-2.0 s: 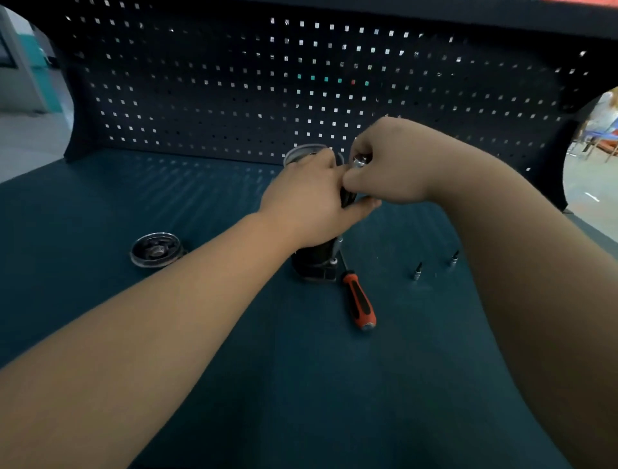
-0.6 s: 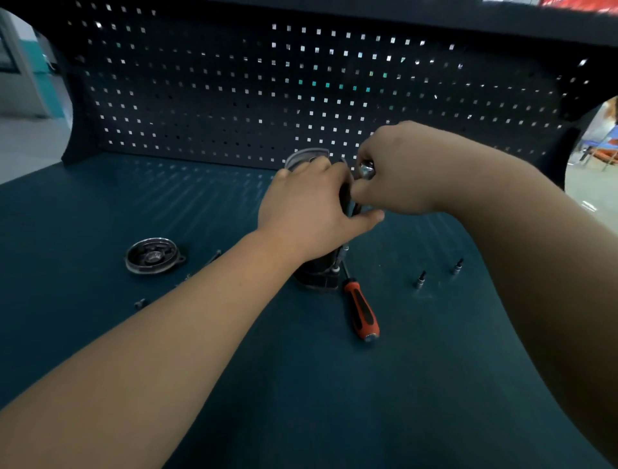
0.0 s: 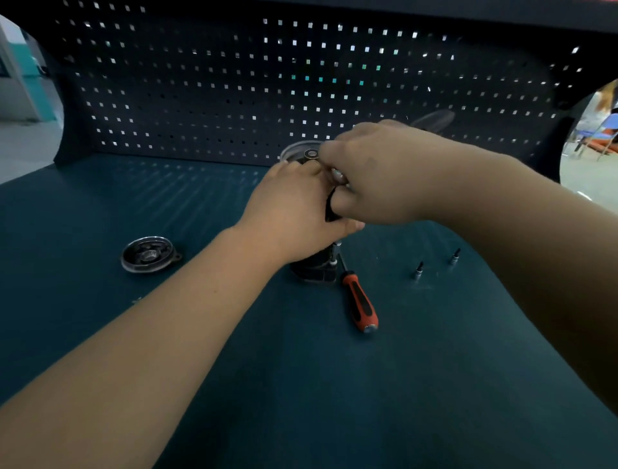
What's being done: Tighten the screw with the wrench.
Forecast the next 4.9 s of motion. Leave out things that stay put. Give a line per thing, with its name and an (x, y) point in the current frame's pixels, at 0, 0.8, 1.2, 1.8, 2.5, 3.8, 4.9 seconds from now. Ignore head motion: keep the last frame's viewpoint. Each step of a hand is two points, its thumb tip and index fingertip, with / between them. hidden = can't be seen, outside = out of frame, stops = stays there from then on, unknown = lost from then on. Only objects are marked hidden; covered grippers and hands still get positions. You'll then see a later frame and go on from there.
ratchet wrench with black handle and extension: (339, 177) (350, 165) (366, 199) (358, 165) (339, 186) (328, 158) (320, 186)
gray and black compressor motor assembly: (317, 259) (324, 258) (321, 257) (322, 247) (315, 253) (310, 244) (311, 254)
left hand: (363, 217)/(345, 193) (351, 196)/(329, 187) (356, 204)/(331, 180) (361, 188)/(345, 174) (342, 184)/(325, 184) (337, 185)/(318, 173) (338, 184)/(311, 186)
right hand: (329, 192)/(335, 180) (340, 173)/(380, 184) (334, 165)/(378, 181) (361, 175)/(372, 158) (320, 155)/(371, 169) (326, 167)/(367, 168) (306, 147)/(343, 165)

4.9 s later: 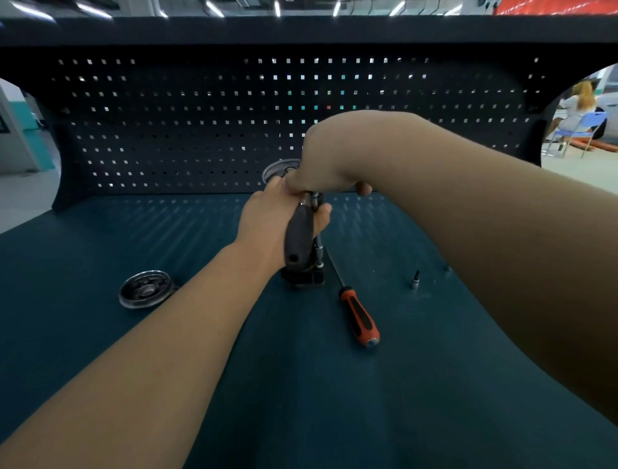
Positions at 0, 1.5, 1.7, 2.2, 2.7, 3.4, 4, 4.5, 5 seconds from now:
ratchet wrench with black handle and extension: (307, 205) (309, 179) (304, 207) (335, 215) (310, 211) (303, 181) (304, 180) (323, 208) (340, 214)
left hand: (325, 202)/(301, 206) (321, 202)/(305, 196) (333, 205)/(307, 199) (318, 202)/(303, 198) (327, 202)/(307, 207) (317, 202)/(303, 205) (318, 198)/(304, 203) (324, 200)/(309, 192) (331, 202)/(310, 200)
right hand: (290, 171)/(327, 183) (300, 196)/(343, 188) (290, 172)/(337, 186) (285, 199)/(336, 188) (288, 170)/(333, 185) (295, 194)/(338, 193) (303, 186)/(337, 186) (307, 181)/(323, 177) (307, 178)/(337, 177)

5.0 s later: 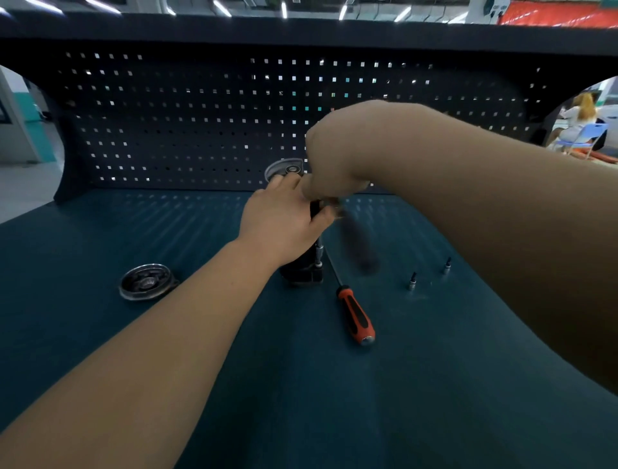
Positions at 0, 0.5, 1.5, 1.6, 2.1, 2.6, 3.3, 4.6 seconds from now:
ratchet wrench with black handle and extension: (340, 213) (315, 182) (314, 183) (335, 212) (349, 213) (300, 210) (310, 178) (295, 202)
left hand: (332, 202)/(311, 198) (326, 197)/(308, 192) (326, 199)/(308, 196) (334, 202)/(312, 202) (321, 199)/(306, 206) (333, 205)/(314, 215) (322, 199)/(304, 199) (332, 201)/(309, 215)
right hand: (309, 176)/(338, 177) (328, 177)/(339, 173) (323, 181)/(342, 174) (319, 171)/(343, 176) (304, 186)/(342, 189) (319, 171)/(330, 181) (304, 185)/(334, 176) (301, 168)/(331, 180)

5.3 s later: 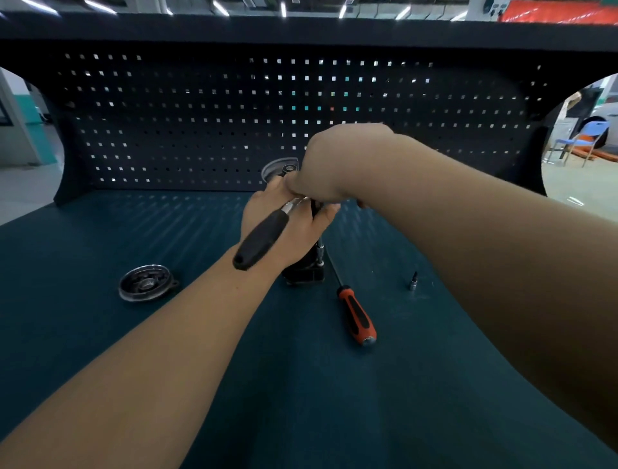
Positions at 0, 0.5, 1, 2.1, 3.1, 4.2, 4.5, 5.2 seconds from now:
ratchet wrench with black handle and extension: (291, 206) (310, 178) (296, 203) (339, 205) (312, 183) (367, 202) (313, 185) (325, 182)
left hand: (331, 200)/(308, 208) (321, 197)/(304, 191) (320, 201)/(307, 208) (319, 203)/(301, 198) (322, 204)/(308, 197) (323, 201)/(306, 192) (325, 205)/(308, 196) (337, 208)/(314, 190)
right hand: (293, 167)/(324, 179) (305, 188)/(338, 181) (287, 166)/(326, 178) (287, 186)/(335, 180) (311, 198)/(331, 184) (318, 178)/(339, 183) (321, 191)/(336, 175) (323, 188)/(348, 182)

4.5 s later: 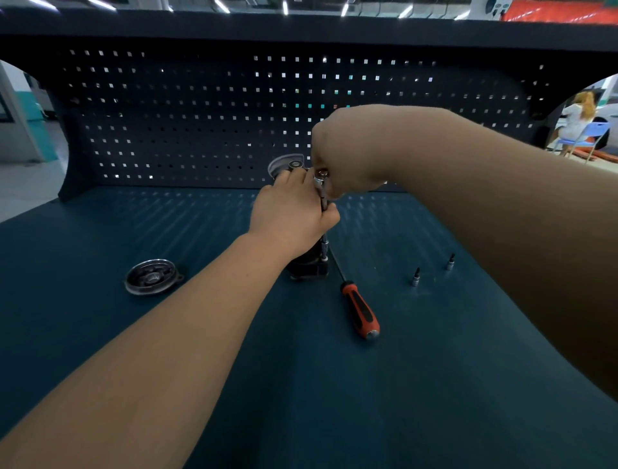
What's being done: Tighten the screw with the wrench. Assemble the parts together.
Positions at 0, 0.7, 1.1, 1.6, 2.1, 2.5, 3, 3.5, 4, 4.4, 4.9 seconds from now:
ratchet wrench with black handle and extension: (322, 178) (336, 177) (335, 179) (339, 179) (341, 179) (375, 133) (425, 272) (388, 279) (340, 237) stops
gray and black compressor motor assembly: (310, 256) (311, 255) (310, 255) (311, 256) (312, 256) (308, 250) (308, 219) (310, 225) (302, 221) (292, 220) (284, 225)
left hand: (329, 200)/(313, 192) (341, 204)/(319, 186) (343, 205)/(318, 184) (341, 202)/(319, 180) (342, 203)/(318, 179) (344, 213)/(319, 176) (302, 220)/(310, 179) (313, 221)/(312, 183) (302, 211)/(245, 148) (289, 223)/(268, 211) (277, 224)/(259, 209)
right hand: (327, 185)/(342, 170) (329, 183)/(353, 177) (324, 186)/(348, 178) (326, 187)/(362, 176) (324, 173)/(344, 165) (365, 122)/(382, 138) (414, 250)/(411, 254) (385, 276)/(394, 268) (311, 193)/(345, 146) (293, 205)/(319, 155) (283, 200)/(316, 152)

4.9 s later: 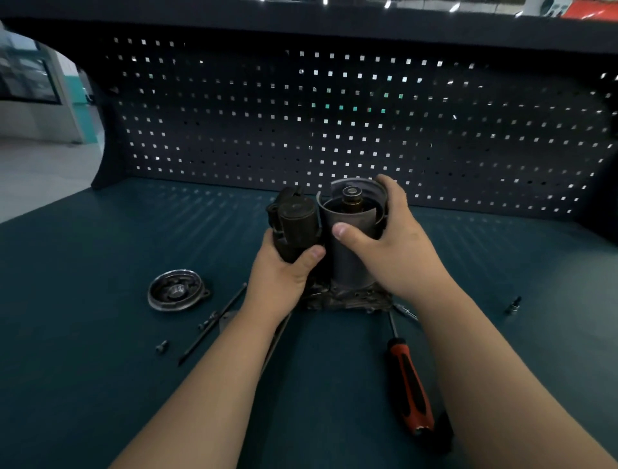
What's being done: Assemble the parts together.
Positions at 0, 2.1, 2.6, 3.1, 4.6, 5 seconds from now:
gray and black compressor motor assembly: (330, 251) (320, 228) (314, 225) (320, 234) (321, 236) (320, 240)
round black brush holder cap: hidden hidden hidden (415, 178) (343, 194) (339, 199)
left hand: (322, 249)/(301, 226) (319, 233)/(294, 210) (304, 226)/(290, 210) (322, 241)/(295, 216) (316, 239)/(294, 214) (317, 244)/(291, 220)

